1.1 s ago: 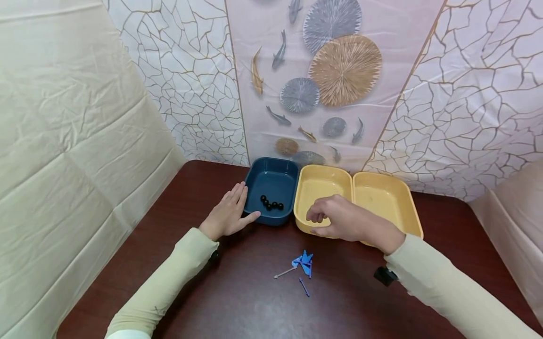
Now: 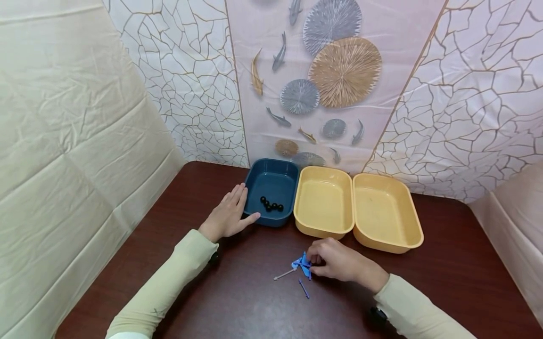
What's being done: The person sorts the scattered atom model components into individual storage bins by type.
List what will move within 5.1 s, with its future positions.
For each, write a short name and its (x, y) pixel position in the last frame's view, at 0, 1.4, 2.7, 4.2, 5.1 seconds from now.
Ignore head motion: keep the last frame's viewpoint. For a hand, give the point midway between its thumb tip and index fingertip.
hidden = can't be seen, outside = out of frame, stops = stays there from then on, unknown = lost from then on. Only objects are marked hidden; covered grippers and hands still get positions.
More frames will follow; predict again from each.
short purple bond stick: hidden (303, 265) (310, 247) (323, 200) (318, 220)
right hand: (313, 265) (314, 267) (321, 249) (331, 202) (335, 205)

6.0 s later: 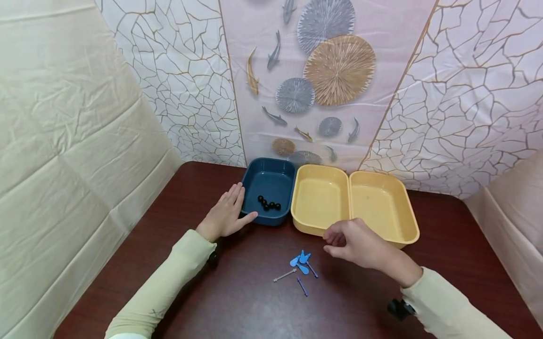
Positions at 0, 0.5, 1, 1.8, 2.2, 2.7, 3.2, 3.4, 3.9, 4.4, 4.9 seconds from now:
short purple bond stick: (312, 269) (312, 269) (312, 270) (312, 267) (316, 253) (322, 235) (327, 211) (326, 203) (320, 194) (313, 198) (309, 211)
right hand: (329, 244) (322, 268) (321, 275) (324, 271) (327, 256) (333, 237) (339, 213) (339, 205) (331, 196) (322, 200) (324, 198)

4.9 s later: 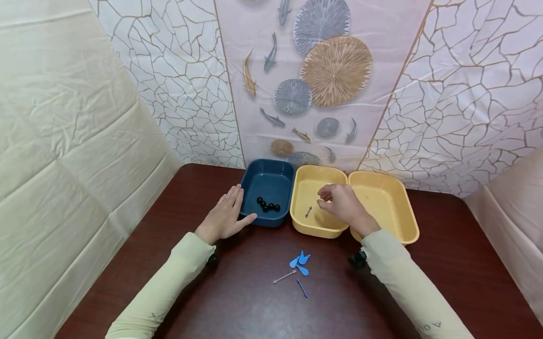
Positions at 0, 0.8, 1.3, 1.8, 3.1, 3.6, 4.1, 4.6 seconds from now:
short purple bond stick: (302, 289) (302, 289) (302, 289) (302, 289) (301, 278) (303, 248) (310, 213) (312, 198)
right hand: (323, 198) (327, 227) (322, 253) (313, 283) (313, 277) (316, 248) (324, 216) (327, 199)

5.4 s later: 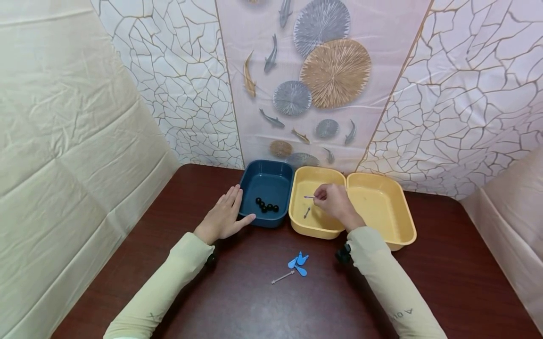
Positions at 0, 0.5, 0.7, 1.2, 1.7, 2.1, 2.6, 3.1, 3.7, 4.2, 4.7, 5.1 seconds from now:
long gray bond stick: (283, 277) (283, 277) (283, 277) (283, 277) (283, 277) (283, 277) (283, 277) (282, 278) (284, 263) (295, 238) (310, 209) (312, 200)
right hand: (319, 198) (320, 197) (321, 195) (319, 211) (307, 239) (298, 260) (295, 271) (296, 275) (298, 262) (309, 237) (321, 210) (324, 202)

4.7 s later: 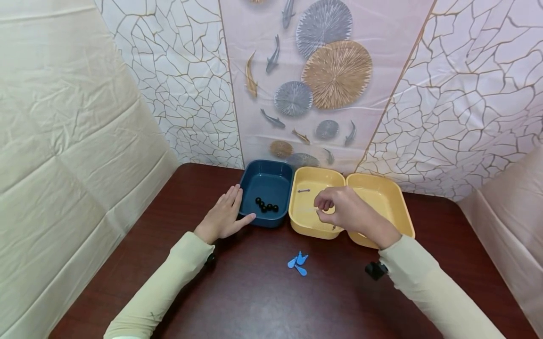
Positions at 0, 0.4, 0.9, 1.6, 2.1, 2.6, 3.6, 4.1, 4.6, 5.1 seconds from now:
blue teardrop orbital piece: (300, 260) (300, 260) (300, 260) (300, 260) (300, 260) (300, 260) (298, 259) (294, 258) (299, 251) (313, 233)
right hand: (322, 210) (324, 202) (320, 205) (318, 206) (322, 222) (317, 246) (304, 258) (304, 259) (310, 253) (323, 233)

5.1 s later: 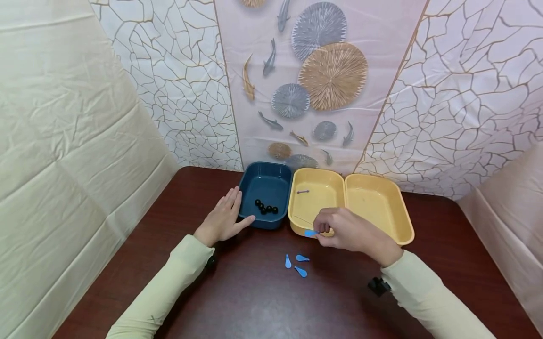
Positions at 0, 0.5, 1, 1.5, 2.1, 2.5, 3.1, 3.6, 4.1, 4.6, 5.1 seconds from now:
blue teardrop orbital piece: (311, 234) (333, 210) (358, 198) (362, 210) (359, 221) stops
right hand: (322, 234) (345, 212) (368, 202) (371, 214) (367, 212) (357, 205) (328, 221) (316, 242) (310, 255) (309, 259) (311, 261)

